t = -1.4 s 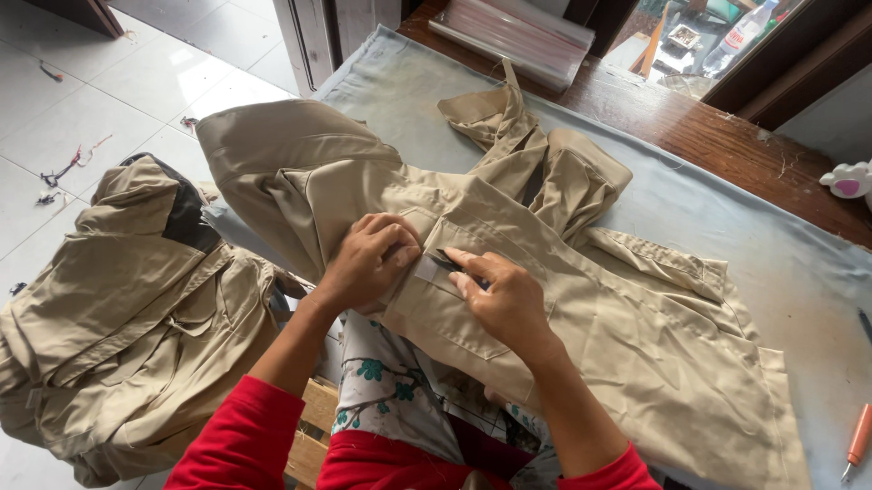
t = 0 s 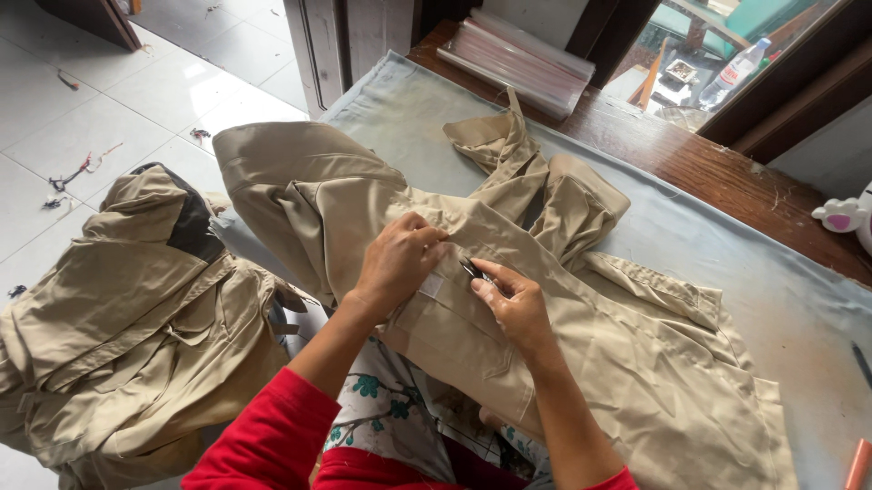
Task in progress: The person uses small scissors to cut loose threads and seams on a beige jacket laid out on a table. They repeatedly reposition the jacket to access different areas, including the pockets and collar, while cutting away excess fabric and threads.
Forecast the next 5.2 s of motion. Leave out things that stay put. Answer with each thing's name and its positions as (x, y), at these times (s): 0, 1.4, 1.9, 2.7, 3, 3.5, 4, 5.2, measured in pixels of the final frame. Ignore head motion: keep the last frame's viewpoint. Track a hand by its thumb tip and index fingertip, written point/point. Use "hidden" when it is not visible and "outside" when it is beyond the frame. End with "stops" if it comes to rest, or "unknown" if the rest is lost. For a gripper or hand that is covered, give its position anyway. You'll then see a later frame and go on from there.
beige jacket: (511, 259) (500, 256) (490, 256) (490, 250) (489, 248) (491, 249) (489, 248) (482, 250)
small black thread scissors: (480, 274) (476, 213) (462, 241) (454, 227) (489, 245) (458, 251) (464, 243) (475, 281)
left hand: (444, 250)/(442, 241) (442, 225)/(441, 225) (436, 227)/(440, 236) (427, 244)/(435, 215) (427, 244)/(433, 224) (425, 244)/(429, 230) (422, 242)/(429, 227) (415, 227)/(427, 220)
right hand: (468, 282)/(470, 260) (462, 217)/(462, 214) (443, 237)/(452, 228) (438, 240)/(434, 247) (470, 252)/(475, 229) (458, 258)/(448, 238) (439, 248)/(449, 220) (449, 289)/(458, 282)

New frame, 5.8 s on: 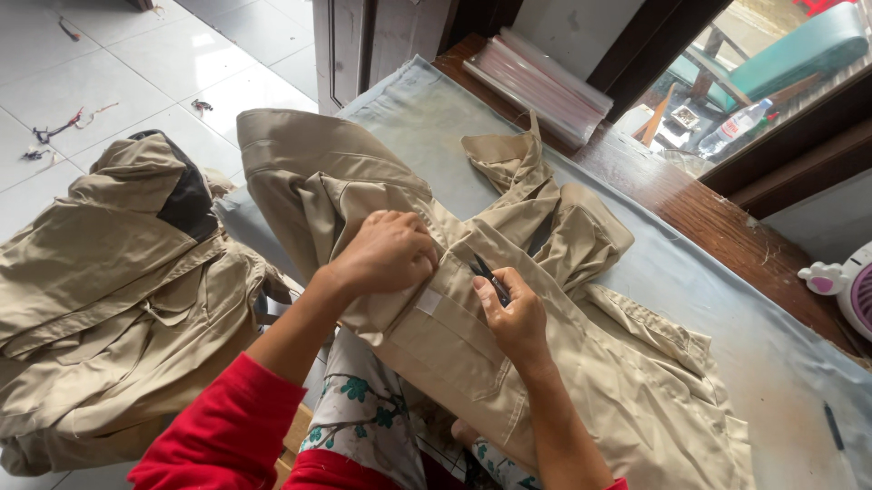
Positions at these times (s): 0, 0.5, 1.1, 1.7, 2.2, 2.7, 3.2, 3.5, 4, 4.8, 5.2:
beige jacket: (500, 275) (503, 276) (503, 275) (531, 301) (503, 305) (492, 310) (553, 227) (597, 183) (534, 267) (519, 253) (520, 249)
small black thread scissors: (492, 280) (467, 282) (472, 279) (584, 366) (682, 394) (674, 384) (777, 318) (856, 335) outside outside outside
left hand: (430, 271)/(432, 269) (437, 264)/(434, 265) (437, 263)/(433, 263) (480, 285)/(476, 304) (434, 249)/(424, 195) (419, 272)/(420, 237) (490, 134)/(499, 126) (484, 108)/(485, 101) (367, 308)/(400, 288) (402, 211)/(371, 198) (410, 235)/(407, 196)
right hand: (478, 281)/(485, 289) (460, 293)/(471, 279) (466, 283)/(470, 277) (563, 360)/(572, 345) (671, 394)/(700, 349) (659, 391)/(656, 385) (765, 315)/(769, 312) (821, 326)/(860, 308) outside outside outside

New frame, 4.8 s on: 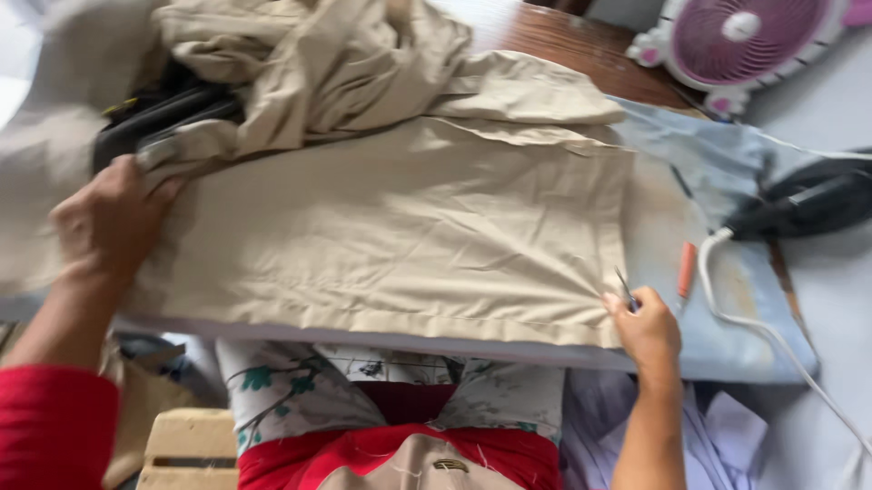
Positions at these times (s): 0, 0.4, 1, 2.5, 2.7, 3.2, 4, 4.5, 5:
beige jacket: (334, 163) (333, 158) (329, 157) (355, 149) (347, 155) (350, 156) (360, 140) (357, 142) (357, 153)
small black thread scissors: (628, 293) (681, 289) (563, 147) (610, 135) (608, 136) (580, 134) (505, 136) (523, 130) (540, 150)
left hand: (180, 181)/(130, 186) (191, 206)/(151, 164) (486, 172)/(485, 167) (523, 331)/(510, 338) (492, 182)/(501, 179) (484, 153)/(480, 154) (471, 111)/(477, 120) (474, 113)/(482, 124) (491, 145)/(488, 145)
right hand: (606, 298)/(627, 310) (667, 285)/(667, 289) (566, 154)/(563, 135) (594, 137)/(588, 133) (595, 137)/(589, 137) (568, 120)/(558, 126) (506, 146)/(504, 125) (517, 133)/(514, 117) (528, 152)/(528, 150)

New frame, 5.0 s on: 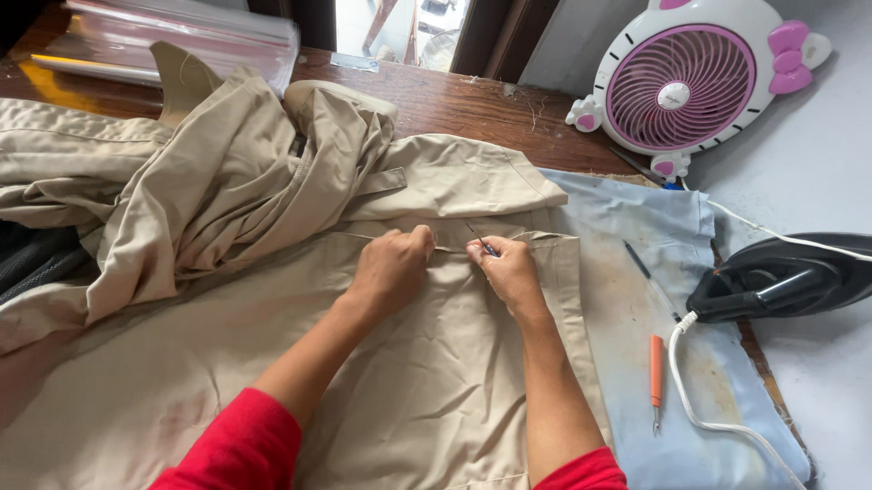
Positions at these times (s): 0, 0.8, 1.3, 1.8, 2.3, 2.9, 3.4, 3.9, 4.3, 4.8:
small black thread scissors: (485, 246) (484, 239) (453, 247) (444, 252) (465, 238) (472, 237) (492, 234) (485, 233) (486, 235) (455, 248)
left hand: (426, 250)/(422, 250) (415, 219)/(420, 226) (410, 211)/(413, 216) (414, 212)/(416, 217) (416, 224)/(419, 228) (430, 270)/(431, 268) (425, 230)/(418, 233) (379, 206)/(384, 212) (395, 248)/(402, 250) (403, 246)/(397, 244)
right hand: (472, 249)/(471, 246) (482, 238)/(472, 238) (447, 252)/(445, 235) (442, 255)/(437, 240) (463, 241)/(461, 229) (469, 242)/(471, 228) (486, 236)/(487, 223) (482, 236)/(484, 225) (484, 239)/(484, 228) (449, 253)/(450, 235)

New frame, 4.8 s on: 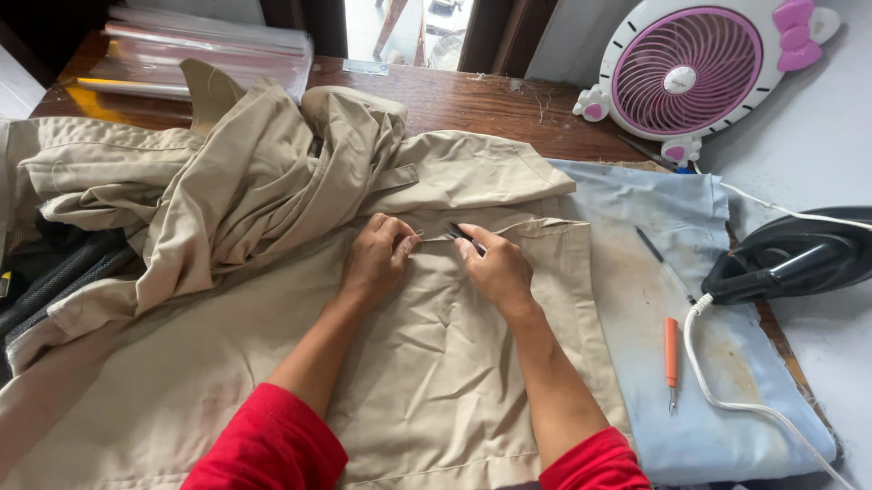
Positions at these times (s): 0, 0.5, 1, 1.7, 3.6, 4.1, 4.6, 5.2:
beige jacket: (293, 259) (288, 269) (287, 272) (267, 267) (299, 261) (275, 279) (268, 269) (255, 338)
small black thread scissors: (466, 238) (461, 239) (461, 241) (463, 247) (486, 240) (491, 243) (492, 242) (485, 262)
left hand: (415, 238)/(410, 236) (398, 240)/(403, 240) outside (240, 194)/(247, 185) unknown
right hand: (460, 243)/(460, 227) (456, 241)/(458, 229) (457, 247)/(457, 233) (447, 250)/(459, 233) (473, 231)/(478, 230) (479, 236)/(486, 235) (479, 236)/(483, 239) (473, 263)/(467, 265)

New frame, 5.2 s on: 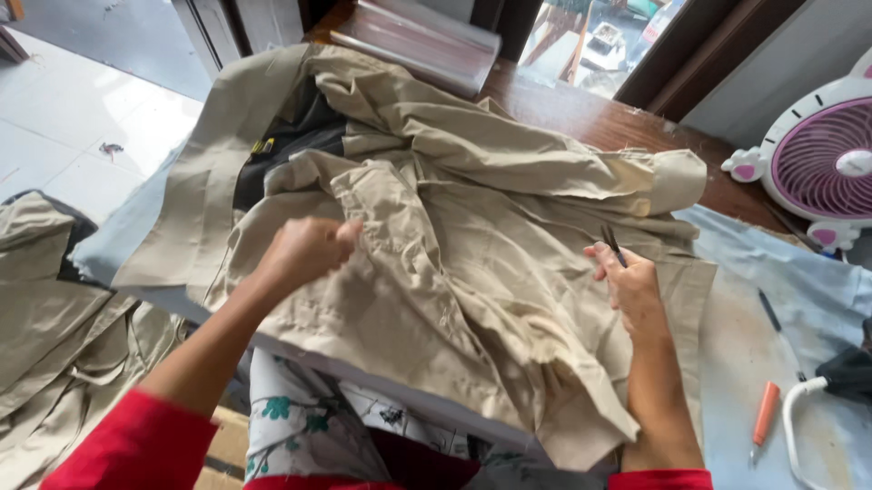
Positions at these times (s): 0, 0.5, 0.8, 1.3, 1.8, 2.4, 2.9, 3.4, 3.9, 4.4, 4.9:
beige jacket: (436, 231) (422, 244) (418, 245) (417, 251) (438, 255) (451, 255) (440, 252) (433, 251) (439, 253) (431, 241) (433, 244)
small black thread scissors: (614, 249) (673, 388) (704, 349) (669, 419) (664, 421) (681, 487) (652, 431) (579, 420) (496, 397) (487, 402) (447, 406)
left hand: (366, 228)/(349, 257) (361, 190)/(359, 183) (347, 167)/(342, 179) (348, 172)/(343, 193) (362, 222)/(359, 247) (377, 360)/(364, 385) (397, 385)/(406, 387) (504, 312)/(494, 280) (439, 241)/(418, 283) (462, 256)/(436, 197) (424, 220)/(389, 249)
right hand: (604, 245)/(594, 248) (629, 371)/(633, 367) (661, 328)/(667, 342) (646, 411)/(643, 401) (631, 412)/(636, 405) (657, 465)/(637, 455) (616, 419)/(619, 420) (540, 409)/(548, 430) (463, 389)/(470, 397) (457, 395)/(458, 420) (418, 399)/(412, 408)

